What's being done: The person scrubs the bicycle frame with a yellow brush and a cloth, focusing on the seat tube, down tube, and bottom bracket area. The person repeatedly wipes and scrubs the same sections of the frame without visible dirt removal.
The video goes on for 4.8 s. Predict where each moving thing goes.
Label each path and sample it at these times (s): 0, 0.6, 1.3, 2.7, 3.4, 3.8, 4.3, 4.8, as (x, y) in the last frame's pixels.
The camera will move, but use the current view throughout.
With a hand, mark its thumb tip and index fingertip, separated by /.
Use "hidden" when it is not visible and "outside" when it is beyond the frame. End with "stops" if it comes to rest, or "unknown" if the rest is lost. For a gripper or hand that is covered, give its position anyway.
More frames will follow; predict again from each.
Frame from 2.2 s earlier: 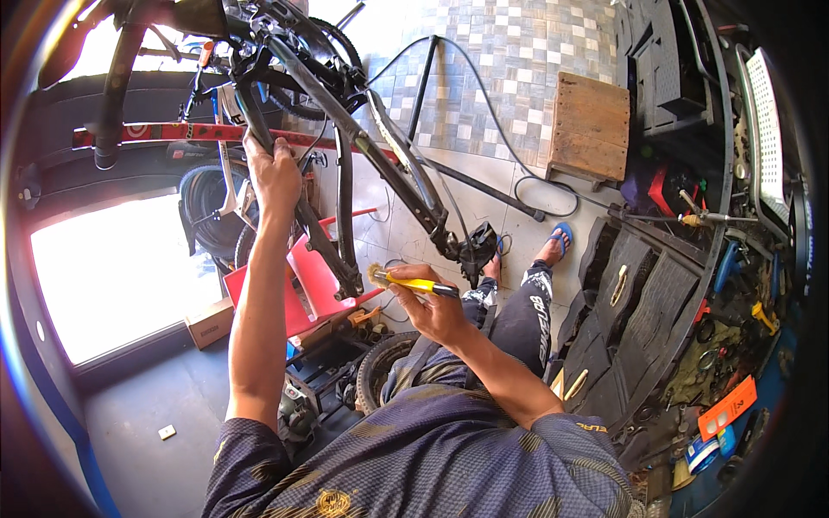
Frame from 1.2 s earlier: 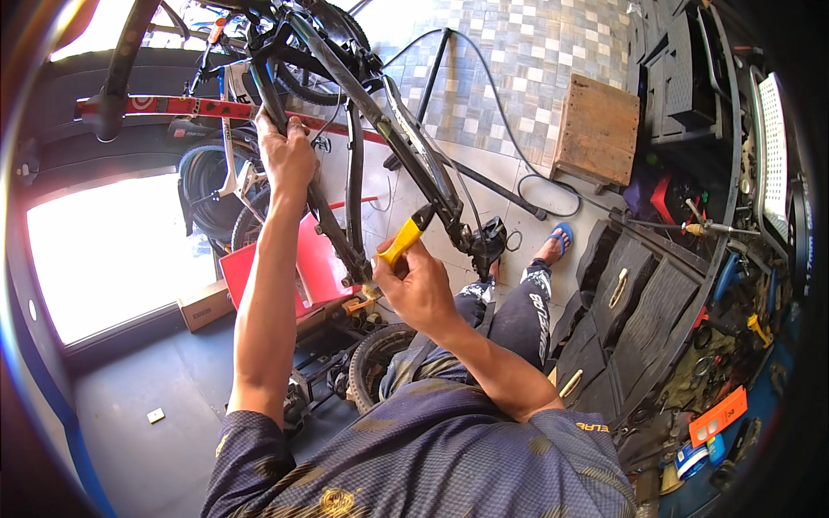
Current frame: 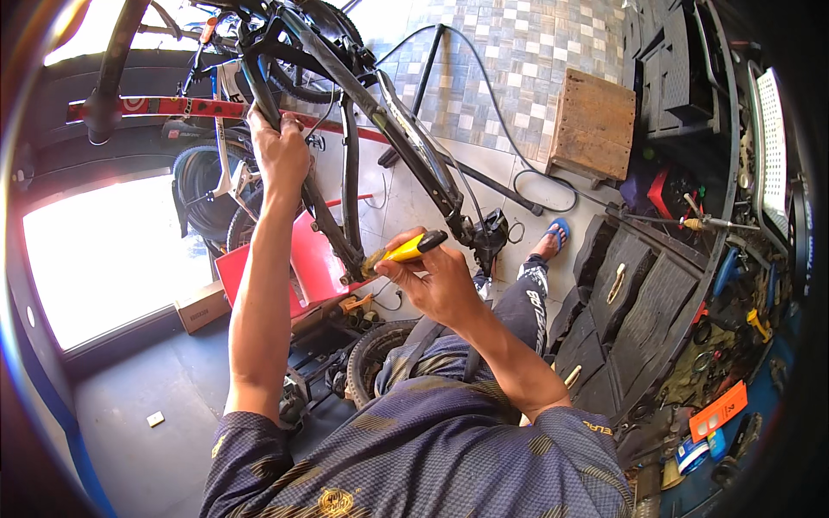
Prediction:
yellow-handled brush: (403, 251) (392, 302) (389, 226) (431, 277) (417, 279) (417, 273) (409, 277) (384, 246)
right hand: (381, 267)/(391, 251) (387, 298)/(384, 293) (362, 247)/(380, 237) (410, 288)/(412, 270) (393, 277)/(400, 259) (397, 279)/(396, 264) (378, 284)/(387, 272) (353, 247)/(356, 227)

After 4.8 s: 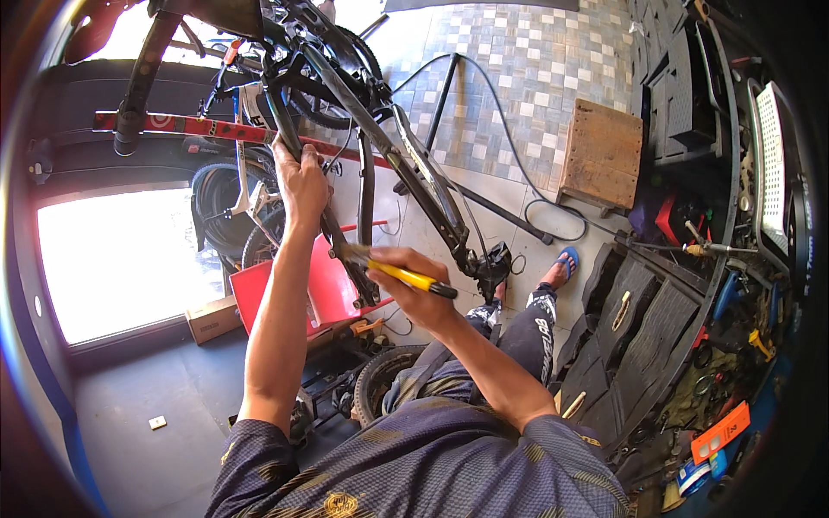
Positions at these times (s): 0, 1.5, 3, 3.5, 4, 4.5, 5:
yellow-handled brush: (396, 273) (374, 229) (321, 103) (325, 90) (350, 75) (352, 65) (328, 55)
left hand: (308, 147)/(297, 135) (293, 137)/(312, 152) (321, 127)/(329, 116) (324, 120)/(330, 111) (323, 118)/(330, 109) (331, 118)/(338, 109) (324, 118)/(329, 107)
right hand: (367, 273)/(371, 255) (351, 232)/(351, 213) (304, 94)/(308, 86) (312, 92)/(315, 78) (342, 76)/(332, 64) (332, 68)/(328, 73) (318, 60)/(318, 52)

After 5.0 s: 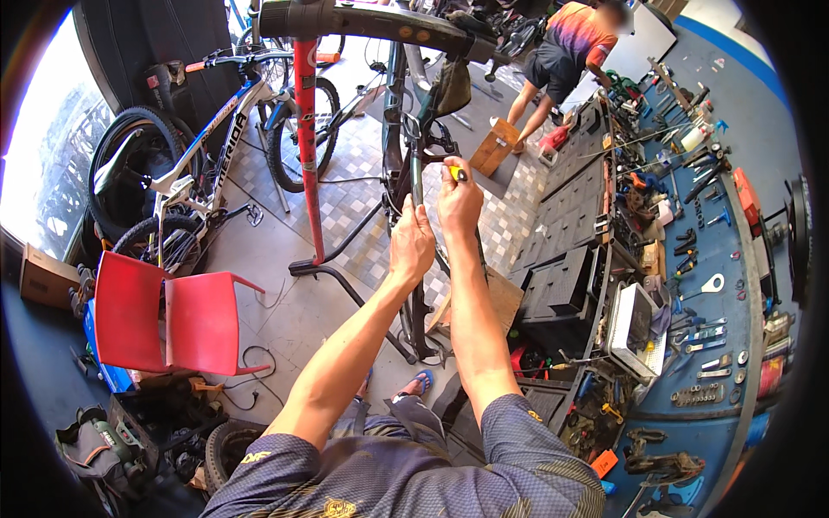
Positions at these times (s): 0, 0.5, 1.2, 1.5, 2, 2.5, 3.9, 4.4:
yellow-handled brush: (455, 172) (467, 165) (452, 173) (469, 185) (484, 334) (408, 299) (414, 216) (400, 253)
left hand: (421, 206)/(408, 195) (421, 209)/(409, 199) (422, 206)/(412, 195) (421, 207)/(410, 196) (411, 206)/(400, 195) (393, 204)/(391, 211) (400, 208)/(399, 223) (398, 210)/(385, 201)
right hand: (446, 168)/(449, 163) (450, 168)/(454, 164) (441, 171)/(444, 164) (457, 187)/(460, 182) (472, 330)/(473, 320) (403, 299)/(403, 289) (411, 210)/(411, 197) (397, 250)/(398, 239)

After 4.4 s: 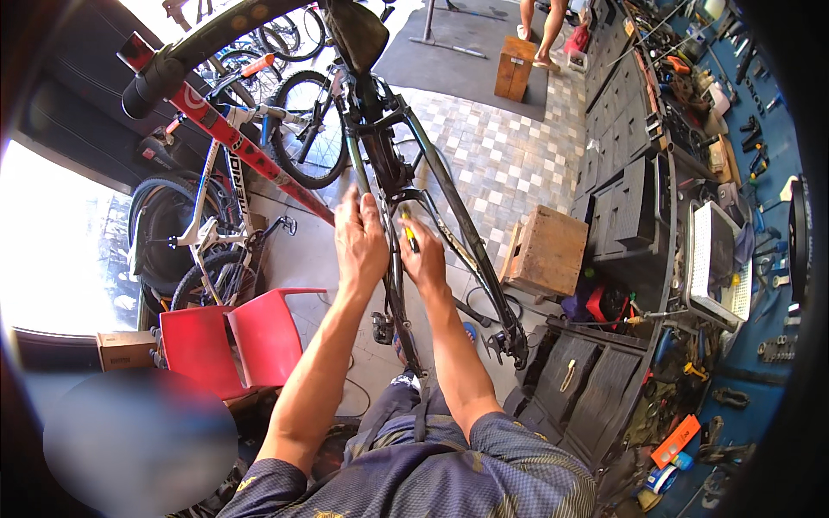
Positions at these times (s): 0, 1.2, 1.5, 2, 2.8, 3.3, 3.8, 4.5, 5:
yellow-handled brush: (409, 233) (419, 215) (421, 215) (413, 214) (417, 214) (417, 216) (414, 218) (439, 211) (461, 204)
left hand: (367, 197)/(358, 189) (411, 127)/(393, 89) stops
right hand: (404, 231)/(402, 218) (411, 212)/(415, 200) (415, 211)/(416, 202) (409, 218)/(407, 204) (410, 216)/(411, 204) (409, 219)/(412, 201) (409, 222)/(410, 209) (437, 194)/(442, 189) (452, 208)/(453, 197)

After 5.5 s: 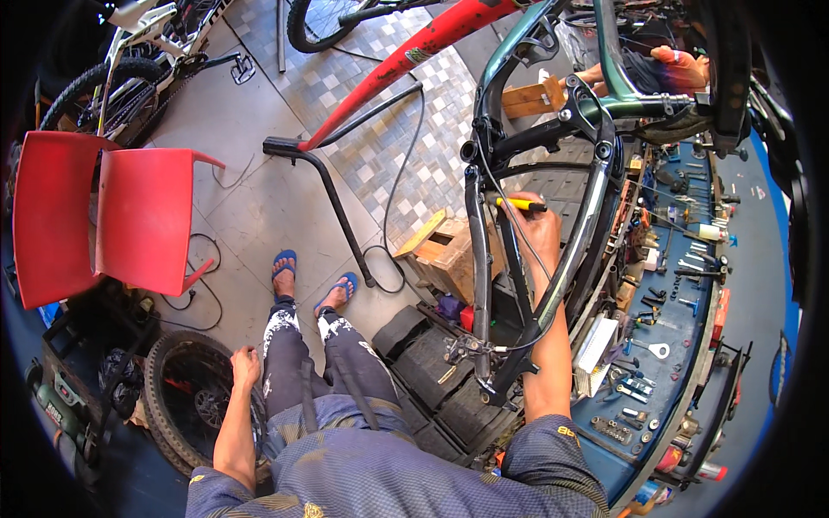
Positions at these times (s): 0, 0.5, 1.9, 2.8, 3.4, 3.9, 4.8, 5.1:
yellow-handled brush: (517, 205) (541, 209) (544, 204) (525, 206) (510, 215) (551, 360) (509, 372) (506, 336)
left hand: (254, 351)/(251, 347) (265, 331)/(263, 327) (265, 343)/(263, 339) (263, 344)/(260, 341) (263, 341)/(261, 338) (439, 241)/(439, 237) (469, 257)/(463, 260) (470, 256)/(463, 259)
right hand: (506, 202)/(514, 198) (522, 204)/(525, 202) (526, 200)/(529, 210) (506, 201)/(516, 202) (502, 221)/(509, 218) (541, 351)/(545, 339) (500, 370)/(514, 361) (495, 324)/(505, 320)

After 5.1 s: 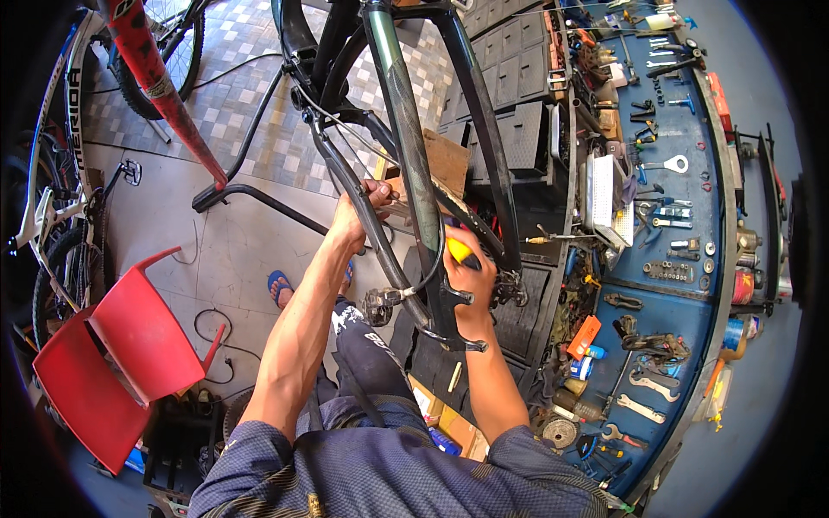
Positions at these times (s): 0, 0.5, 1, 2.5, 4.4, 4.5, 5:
yellow-handled brush: (459, 250) (495, 279) (401, 200) (414, 312) (506, 234) (514, 246) (513, 228)
left hand: (387, 185)/(385, 191) (384, 185)/(381, 193) (389, 181)/(393, 183) (341, 239)/(348, 235) (437, 273)/(436, 275) (438, 269)/(435, 272) (437, 261)/(435, 265)
right hand: (440, 244)/(446, 234) (484, 276)/(490, 265) (406, 215)/(414, 194) (410, 304)/(410, 287) (505, 248)/(505, 234) (512, 258)/(514, 243) (512, 239)/(509, 229)

